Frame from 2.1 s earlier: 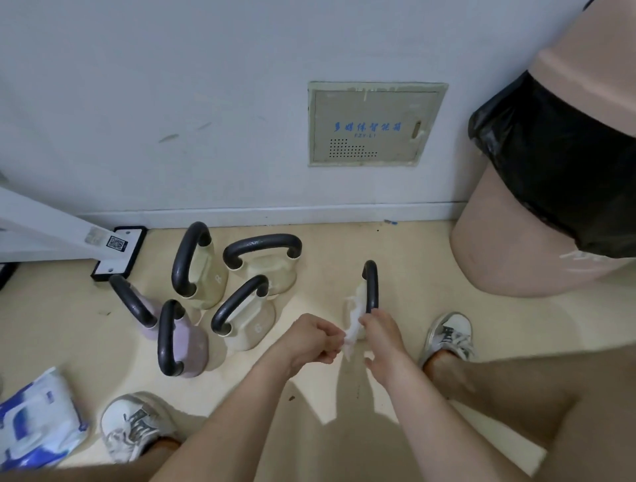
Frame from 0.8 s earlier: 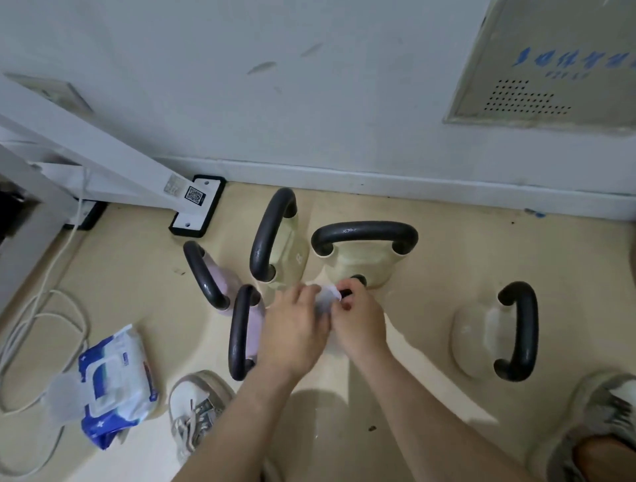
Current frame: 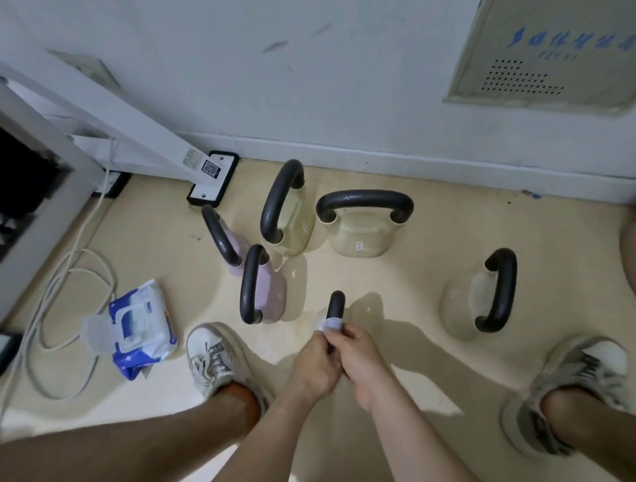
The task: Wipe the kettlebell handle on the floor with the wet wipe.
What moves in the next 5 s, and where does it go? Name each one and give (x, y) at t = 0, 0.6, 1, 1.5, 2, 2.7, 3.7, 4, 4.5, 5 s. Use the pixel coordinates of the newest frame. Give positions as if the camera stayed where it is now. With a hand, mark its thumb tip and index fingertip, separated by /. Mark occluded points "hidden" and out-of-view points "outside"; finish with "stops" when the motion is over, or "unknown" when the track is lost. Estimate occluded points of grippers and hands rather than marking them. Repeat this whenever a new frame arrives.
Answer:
white wet wipe: (332, 325) (325, 357) (323, 363) (340, 314) (314, 325) (323, 330) (319, 311) (328, 353) (336, 382) (315, 353)
cream kettlebell with black handle: (334, 320) (328, 343) (326, 350) (339, 342) (329, 328) (329, 326) (323, 355) (326, 345) (322, 363) (322, 363)
left hand: (342, 345)/(336, 341) (341, 388)/(335, 372) (335, 390)/(329, 384) (336, 322)/(328, 316) (330, 325)/(331, 328) (330, 345)/(340, 329) (330, 318)/(340, 327) (332, 352)/(327, 370) (331, 389)/(329, 368) (272, 334)/(260, 320)
right hand: (323, 330)/(318, 330) (309, 363)/(319, 350) (310, 369)/(315, 353) (347, 322)/(334, 315) (354, 332)/(340, 329) (319, 332)/(342, 302) (335, 301)/(335, 290) (333, 334)/(322, 356) (336, 364)/(335, 360) (339, 330)/(341, 336)

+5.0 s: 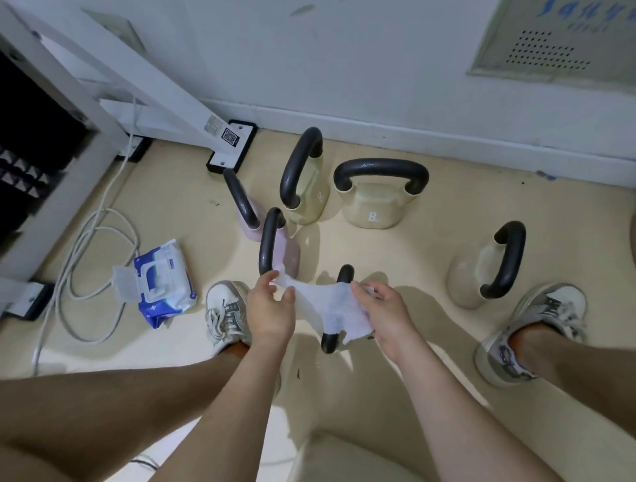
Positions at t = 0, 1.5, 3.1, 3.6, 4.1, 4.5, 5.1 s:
white wet wipe: (328, 306) (364, 318) (343, 294) (337, 256) (343, 259) (340, 276) (336, 305)
left hand: (289, 287)/(278, 276) (354, 308)/(360, 301) (344, 251)/(356, 265) (340, 255)/(355, 267) (339, 270)/(347, 260) (350, 254)/(362, 271) (323, 333)/(343, 334)
right hand: (351, 287)/(352, 293) (358, 301)/(357, 308) (340, 281)/(343, 266) (342, 254)/(332, 248) (345, 260)/(345, 257) (347, 262)/(333, 271) (325, 320)/(336, 303)

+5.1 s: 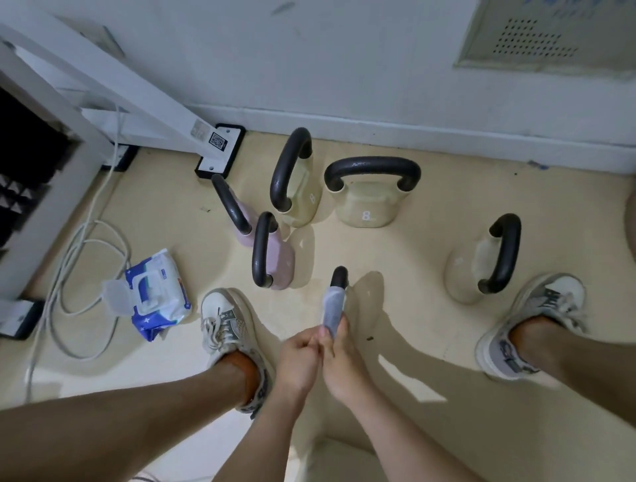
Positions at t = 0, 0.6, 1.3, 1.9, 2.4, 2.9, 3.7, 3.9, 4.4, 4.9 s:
white wet wipe: (333, 308) (336, 303) (319, 277) (331, 289) (340, 266) (334, 251) (308, 285) (324, 291) (325, 292) (322, 282)
cream kettlebell with black handle: (336, 303) (336, 306) (340, 303) (342, 317) (340, 316) (340, 316) (340, 316) (340, 316) (339, 316) (332, 299)
left hand: (320, 338)/(341, 338) (340, 314)/(334, 300) (325, 286)/(330, 283) (326, 288)/(343, 277) (334, 277)/(336, 277) (340, 204)/(348, 222) (280, 289)/(280, 267) (280, 300)/(284, 268) (316, 284)/(329, 298) (338, 270)/(329, 287)
right hand: (322, 324)/(332, 306) (344, 297)/(321, 279) (331, 335)/(349, 342) (333, 270)/(330, 267) (361, 255)/(343, 234) (350, 239)/(342, 236) (336, 292)/(337, 294) (351, 290)/(361, 287) (321, 285)/(317, 295) (337, 298)/(331, 297)

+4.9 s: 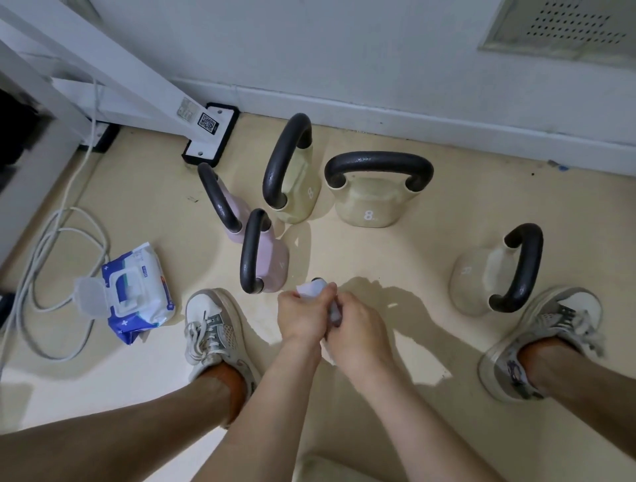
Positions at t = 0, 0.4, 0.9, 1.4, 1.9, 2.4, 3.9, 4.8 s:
white wet wipe: (318, 294) (335, 277) (320, 276) (338, 331) (349, 345) (344, 369) (336, 335) (324, 268)
cream kettlebell with black handle: (328, 316) (322, 310) (324, 316) (338, 328) (343, 315) (340, 325) (332, 318) (333, 324)
left hand: (336, 281)/(325, 298) (331, 274)/(336, 284) (327, 284)/(333, 289) (334, 281)/(335, 291) (348, 292)/(351, 320) (367, 355)/(348, 353) (328, 330)/(349, 335) (319, 269)/(319, 264)
right hand: (334, 315)/(328, 312) (324, 291)/(323, 287) (321, 309)/(318, 295) (333, 350)/(327, 339) (359, 342)/(352, 335) (354, 376)/(341, 364) (332, 335)/(328, 332) (323, 265)/(307, 274)

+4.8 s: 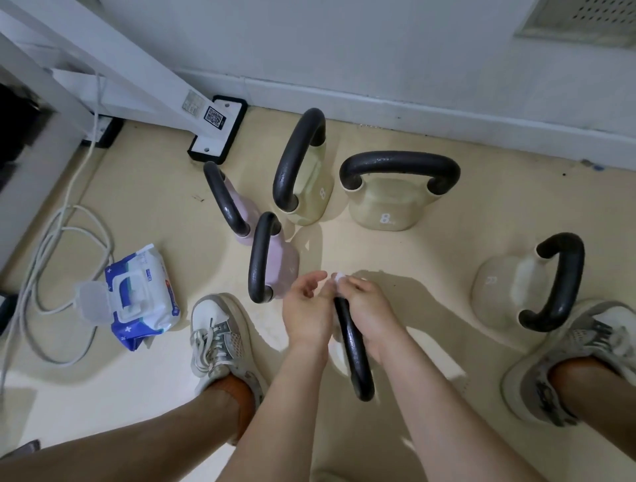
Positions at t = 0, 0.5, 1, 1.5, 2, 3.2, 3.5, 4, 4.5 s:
white wet wipe: (339, 279) (338, 281) (345, 306) (378, 376) (392, 416) (358, 379) (370, 358) (382, 361) (402, 381)
cream kettlebell with black handle: (349, 343) (349, 343) (354, 357) (363, 388) (363, 388) (347, 350) (350, 343) stops
left hand: (333, 280)/(333, 274) (333, 282)/(353, 292) (342, 326)/(352, 315) (359, 367)/(358, 365) (360, 397)/(382, 361) (350, 397)/(376, 374) (355, 392)/(374, 359) (372, 394)/(373, 340) (369, 356)/(350, 341)
right hand: (337, 276)/(320, 285) (336, 276)/(318, 297) (346, 321)/(339, 338) (401, 362)/(413, 370) (393, 384)/(408, 390) (368, 369)/(350, 379) (370, 365)/(363, 367) (391, 349)/(385, 342) (425, 395)/(416, 376)

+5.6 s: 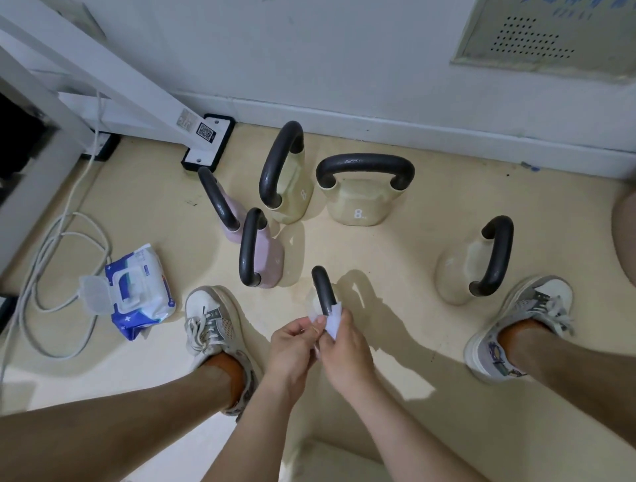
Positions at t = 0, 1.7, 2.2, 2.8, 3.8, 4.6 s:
white wet wipe: (332, 321) hidden (327, 282) (328, 310) (336, 350) (328, 293)
cream kettlebell with black handle: (324, 301) hidden (332, 321) (327, 301) (327, 310) (325, 306)

